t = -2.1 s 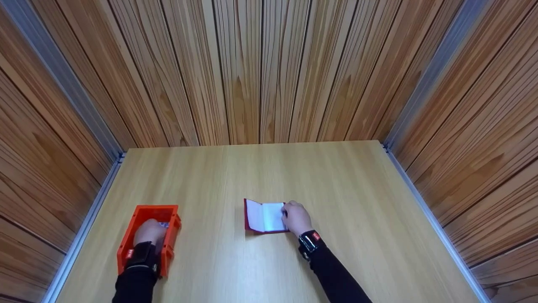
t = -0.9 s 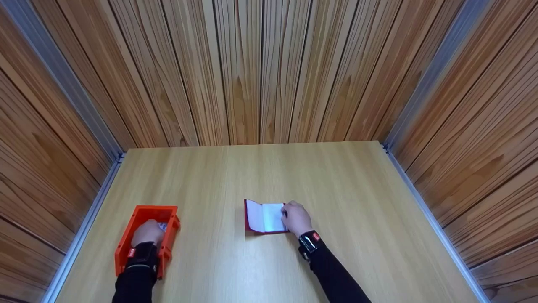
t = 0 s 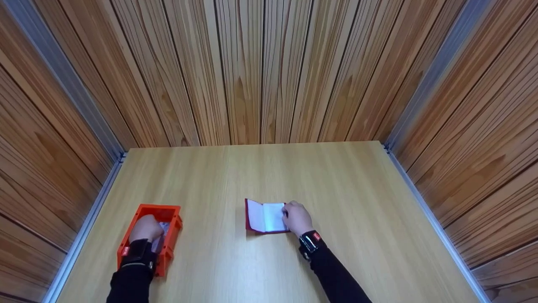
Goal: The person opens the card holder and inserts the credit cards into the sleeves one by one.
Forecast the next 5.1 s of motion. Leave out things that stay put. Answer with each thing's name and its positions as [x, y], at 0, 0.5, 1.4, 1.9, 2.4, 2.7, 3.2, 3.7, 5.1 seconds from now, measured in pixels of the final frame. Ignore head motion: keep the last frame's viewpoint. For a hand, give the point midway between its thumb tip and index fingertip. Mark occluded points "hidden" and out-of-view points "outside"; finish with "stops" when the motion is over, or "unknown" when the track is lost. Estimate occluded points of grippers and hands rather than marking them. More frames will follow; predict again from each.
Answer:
white printed credit card: hidden [159, 232] [166, 216] [194, 211] [229, 213] [245, 215] [255, 216] [260, 216] [270, 213]
right hand: [288, 215] [287, 215] [287, 215] [287, 215] [287, 215] [288, 215] [282, 208] [272, 211] [282, 209]

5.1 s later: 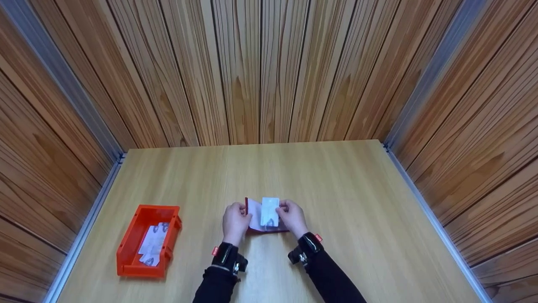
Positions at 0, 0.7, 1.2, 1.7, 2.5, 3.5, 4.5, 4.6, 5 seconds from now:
white printed credit card: [270, 212] [271, 210] [270, 211] [267, 215] [266, 216] [259, 217] [254, 219] stops
right hand: [282, 208] [282, 207] [280, 207] [278, 211] [277, 212] [269, 211] [264, 214] stops

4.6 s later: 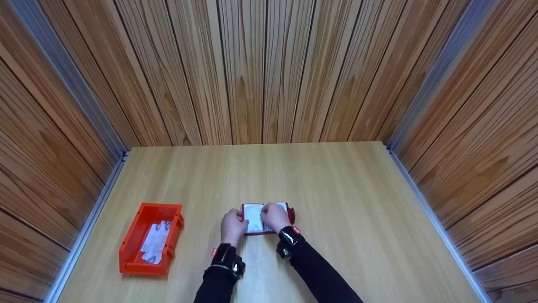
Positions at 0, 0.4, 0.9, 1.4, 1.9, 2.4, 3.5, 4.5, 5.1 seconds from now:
right hand: [266, 214] [265, 215] [273, 210] [288, 208] [298, 210] [300, 212] [287, 207] [282, 213] [270, 216]

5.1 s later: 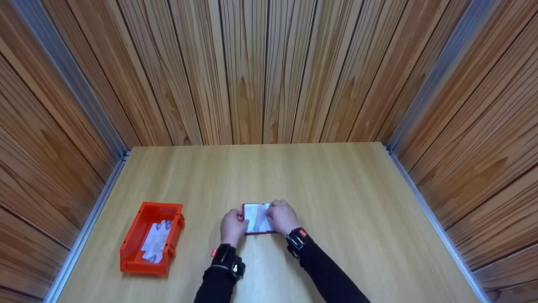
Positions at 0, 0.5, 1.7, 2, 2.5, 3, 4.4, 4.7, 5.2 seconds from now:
right hand: [270, 215] [264, 215] [261, 215] [261, 215] [261, 215] [265, 208] [283, 213] stops

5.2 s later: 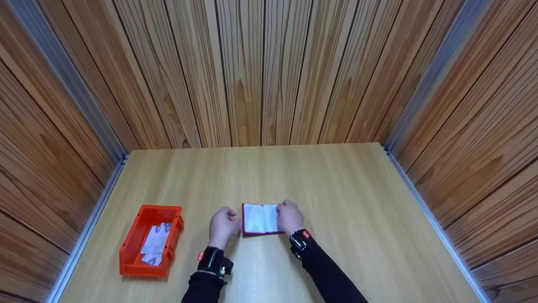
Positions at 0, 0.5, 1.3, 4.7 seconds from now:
left hand: [241, 219] [221, 208] [189, 206] unknown

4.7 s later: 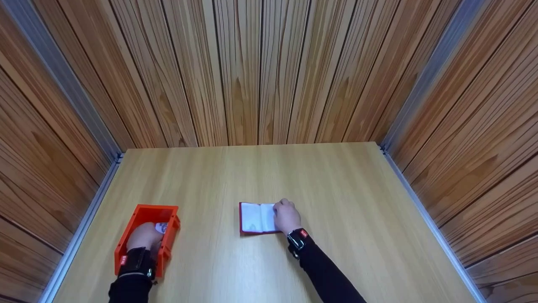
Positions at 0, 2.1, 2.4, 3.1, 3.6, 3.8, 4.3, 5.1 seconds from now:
white printed credit card: hidden [158, 235] [157, 233] [155, 216] [173, 210] [183, 209] [206, 215] [235, 218]

